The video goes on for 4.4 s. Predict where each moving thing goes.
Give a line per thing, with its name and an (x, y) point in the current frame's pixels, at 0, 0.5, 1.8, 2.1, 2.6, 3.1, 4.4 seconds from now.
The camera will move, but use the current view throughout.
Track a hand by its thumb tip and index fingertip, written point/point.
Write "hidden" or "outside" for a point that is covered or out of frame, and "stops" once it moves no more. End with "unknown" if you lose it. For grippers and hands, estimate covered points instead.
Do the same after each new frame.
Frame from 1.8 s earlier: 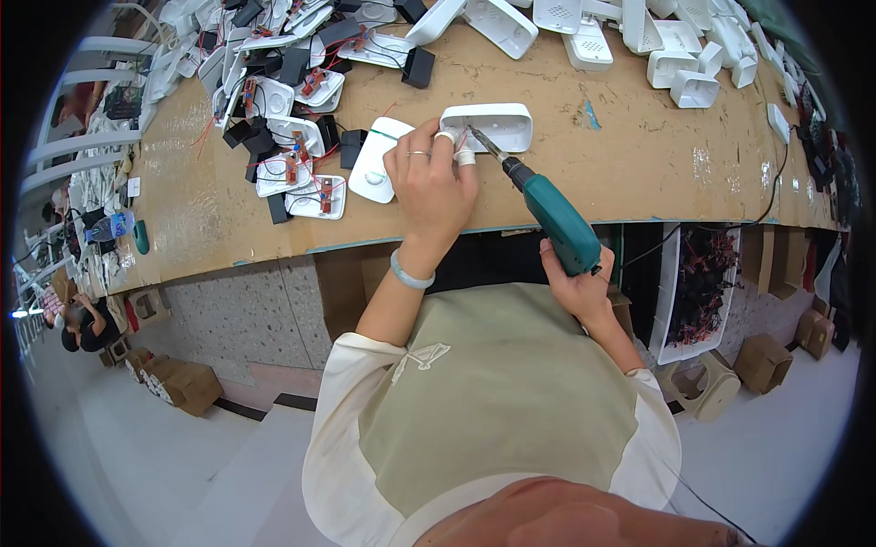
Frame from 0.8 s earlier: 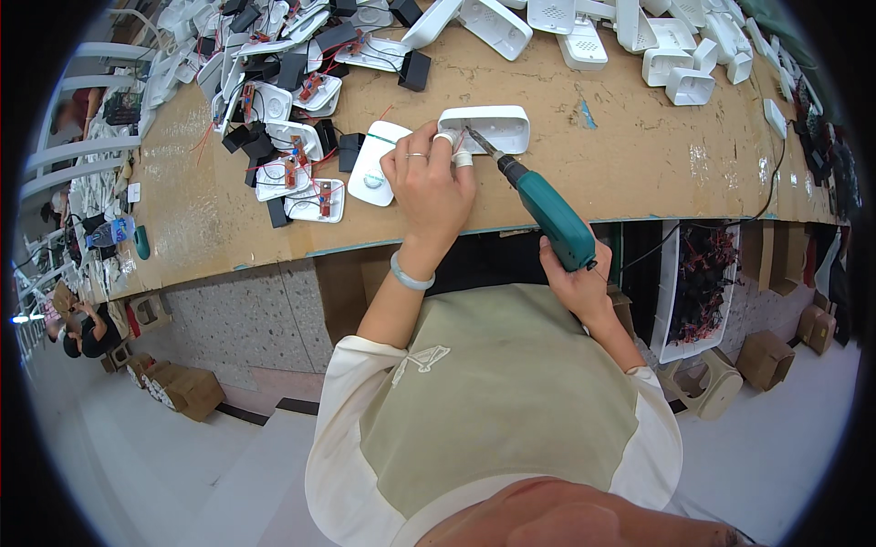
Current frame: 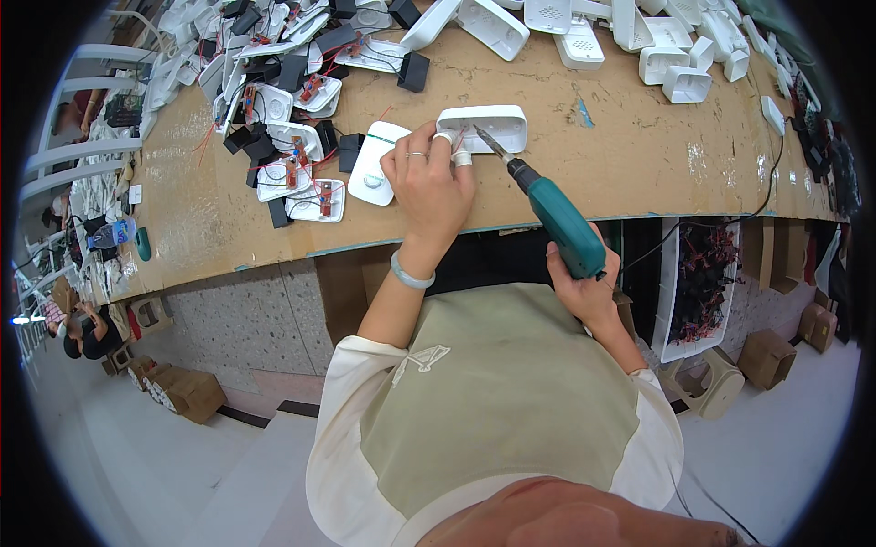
teal soldering gun: (564, 223) (581, 237) (552, 207) (554, 207) (553, 206) (550, 206) (656, 239)
white plastic housing: (482, 129) (481, 128) (484, 127) (484, 128) (484, 128) (483, 128) (419, 60)
white lid with green stripe and battery: (376, 164) (376, 164) (376, 164) (376, 164) (376, 164) (376, 164) (409, 123)
left hand: (458, 153)/(447, 142) (452, 175)/(442, 162) (451, 138)/(445, 132) (448, 147)/(444, 130) (449, 146)/(445, 130) (449, 147)/(444, 129) (401, 85)/(398, 85)
right hand: (552, 247)/(558, 222) (558, 260)/(563, 241) (544, 232)/(550, 208) (544, 232)/(552, 207) (544, 231)/(550, 206) (544, 233)/(551, 205) (601, 255)/(620, 218)

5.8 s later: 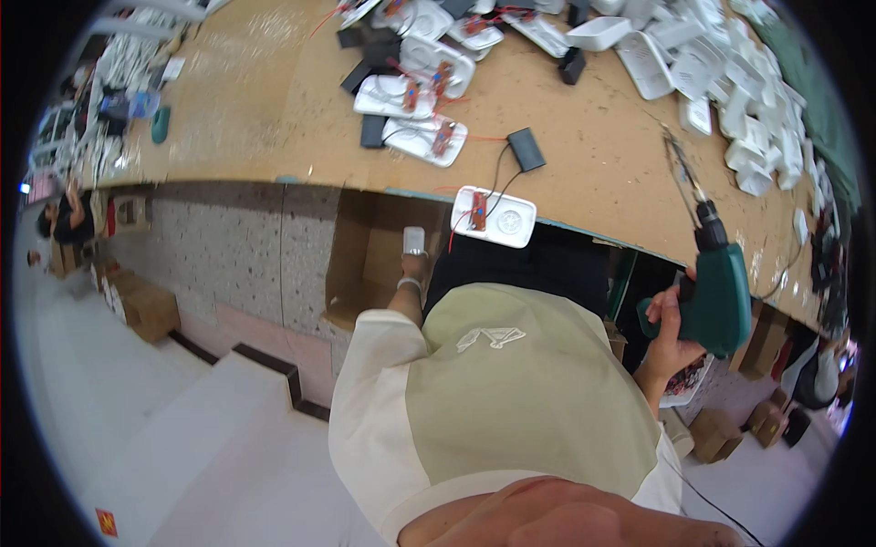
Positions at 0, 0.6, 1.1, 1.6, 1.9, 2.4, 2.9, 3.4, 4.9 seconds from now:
teal soldering gun: (720, 290) (738, 274) (726, 307) (733, 307) (718, 285) (707, 288) (669, 282) (650, 261) (648, 277)
white plastic housing: (598, 33) (598, 33) (635, 129) (636, 147) (636, 147) (636, 147) (636, 147) (633, 135) (627, 166)
white lid with circuit board and battery: (493, 216) (493, 216) (493, 216) (493, 216) (505, 203) (550, 198) (636, 176) (672, 213) (672, 213)
left hand: (422, 251)/(416, 252) (415, 123)/(389, 92) (601, 161)/(607, 158) (412, 181)/(410, 152) (492, 225)/(485, 169) (542, 154)/(536, 114) (605, 160)/(611, 152) (610, 155)/(615, 147) (605, 174)/(611, 167)
right hand: (667, 291)/(690, 265) (695, 269)/(720, 250) (692, 301)/(712, 285) (691, 297)/(713, 282) (673, 284)/(700, 264) (669, 292)/(692, 270) (637, 289)/(641, 287) (630, 273)/(645, 261) (627, 292)/(642, 276)

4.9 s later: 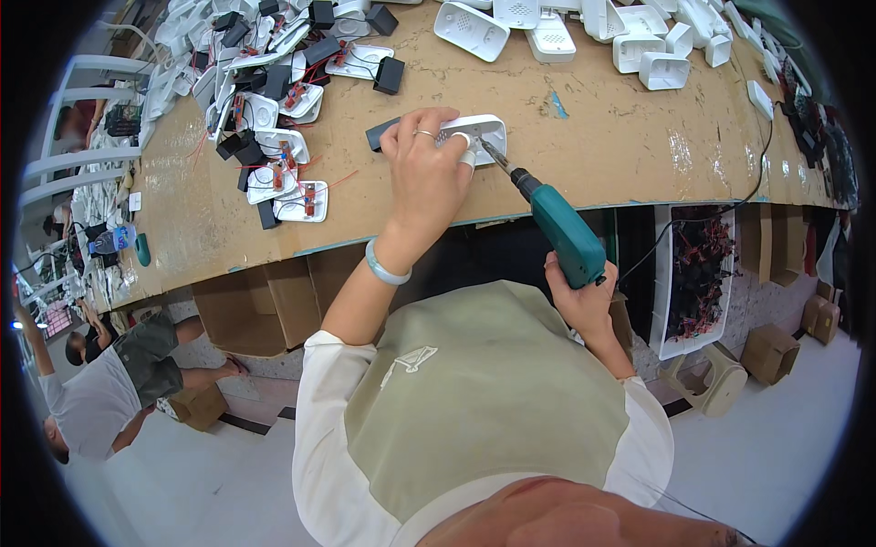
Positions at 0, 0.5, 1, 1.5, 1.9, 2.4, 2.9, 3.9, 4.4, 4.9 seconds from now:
teal soldering gun: (565, 232) (562, 229) (559, 228) (589, 238) (592, 244) (605, 239) (588, 237) (561, 209) stops
white plastic housing: (468, 139) (469, 138) (471, 137) (468, 138) (456, 133) (448, 125) (461, 128) stops
left hand: (460, 157)/(461, 148) (458, 157)/(459, 148) (457, 159)/(461, 149) (457, 156)/(459, 145) (450, 179)/(407, 129) (417, 142)/(417, 125) (454, 145)/(452, 137) (457, 141)/(456, 129) stops
right hand: (550, 258)/(557, 234) (548, 256)/(556, 231) (549, 256)/(556, 232) (561, 264)/(568, 255) (563, 268)/(567, 262) (566, 261)/(571, 254) (558, 263)/(564, 254) (551, 237)/(554, 217) stops

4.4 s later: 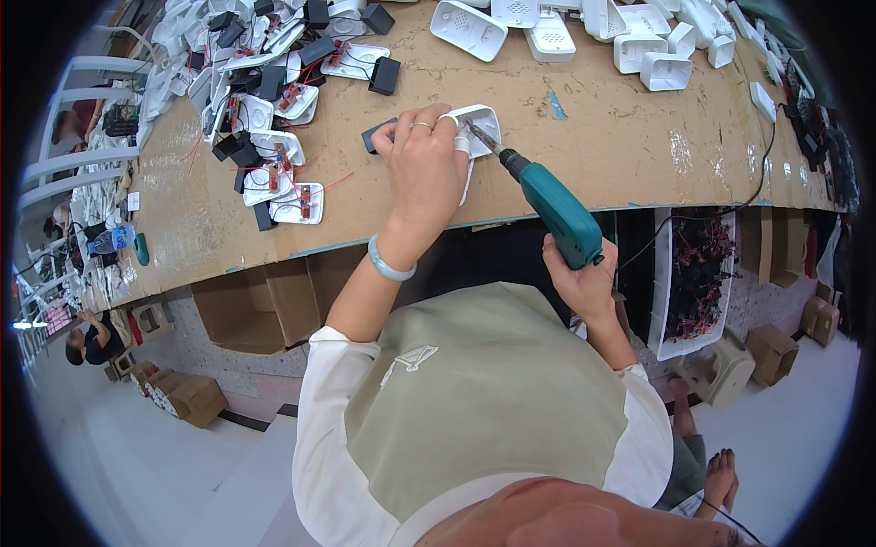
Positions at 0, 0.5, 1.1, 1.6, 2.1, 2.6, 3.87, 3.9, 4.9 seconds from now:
teal soldering gun: (560, 212) (559, 211) (560, 210) (604, 226) (632, 227) (588, 213) (671, 193) (674, 194) (631, 181)
white plastic housing: (463, 131) (462, 132) (463, 132) (462, 130) (400, 204) (374, 296) hidden hidden hidden
white lid with circuit board and battery: (463, 179) (463, 179) (463, 179) (428, 227) (397, 272) (381, 314) hidden hidden hidden
white plastic housing: (468, 30) (468, 30) (468, 30) (468, 30) (468, 30) (468, 30) (479, 129) (479, 130) (452, 109)
white lid with circuit board and battery: (297, 202) (297, 202) (297, 202) (297, 202) (297, 202) (297, 202) (297, 202) (297, 202) (313, 209)
left hand: (451, 143)/(451, 129) (448, 145)/(451, 132) (449, 145)/(453, 130) (450, 144)/(452, 127) (400, 218)/(398, 199) (375, 302)/(373, 302) (453, 130)/(455, 120) (455, 131)/(457, 120) (334, 218)/(314, 197)
right hand: (549, 240)/(554, 223) (548, 238)/(554, 224) (551, 240)/(555, 222) (570, 252)/(572, 248) (586, 254)/(606, 220) (553, 242)/(557, 242) (621, 212)/(636, 180) (621, 213)/(636, 181) (589, 201)/(594, 196)

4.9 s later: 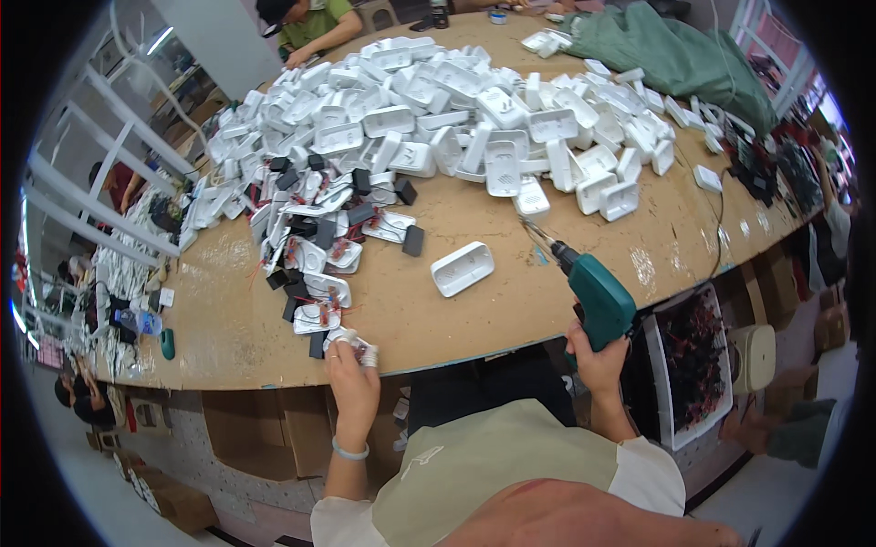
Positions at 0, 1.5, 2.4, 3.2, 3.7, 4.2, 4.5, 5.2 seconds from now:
teal soldering gun: (600, 297) (574, 319) (542, 309) (544, 308) (542, 309) (577, 313) (583, 319) (545, 311)
white lid with circuit board and battery: (350, 347) hidden (420, 326) stops
left hand: (368, 357)/(352, 337) (459, 292)/(460, 286) (458, 283)/(455, 276) (458, 283)/(457, 275) unknown
right hand: (571, 321)/(574, 317) (553, 347)/(555, 343) (540, 336)/(540, 317) (540, 334)/(542, 314) (539, 336)/(542, 315) (558, 342)/(559, 338) (561, 349)/(562, 345) (536, 338)/(535, 332)

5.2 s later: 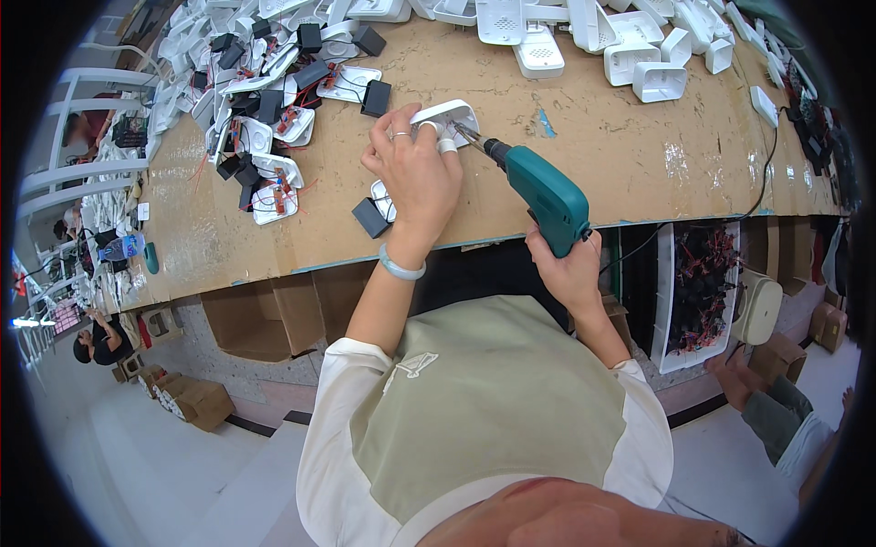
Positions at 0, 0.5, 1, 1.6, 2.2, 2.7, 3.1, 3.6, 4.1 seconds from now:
teal soldering gun: (547, 196) (543, 196) (560, 198) (584, 213) (591, 215) (599, 220) (590, 238) (541, 203) (539, 199)
white plastic housing: (442, 126) (443, 125) (442, 125) (441, 126) (436, 127) (442, 148) (432, 138) stops
left hand: (440, 149)/(432, 138) (442, 149)/(434, 137) (442, 149)/(433, 136) (442, 150)/(431, 136) (449, 156)/(440, 149) (445, 169)/(437, 158) (442, 158)/(431, 151) (441, 151)/(427, 137) (441, 150)/(426, 134)
right hand: (532, 228)/(532, 219) (530, 228)/(528, 222) (538, 232)/(542, 225) (553, 245)/(555, 231) (557, 239)/(558, 239) (562, 248)/(562, 251) (552, 266)/(553, 264) (526, 233)/(535, 213) (527, 231)/(536, 213)

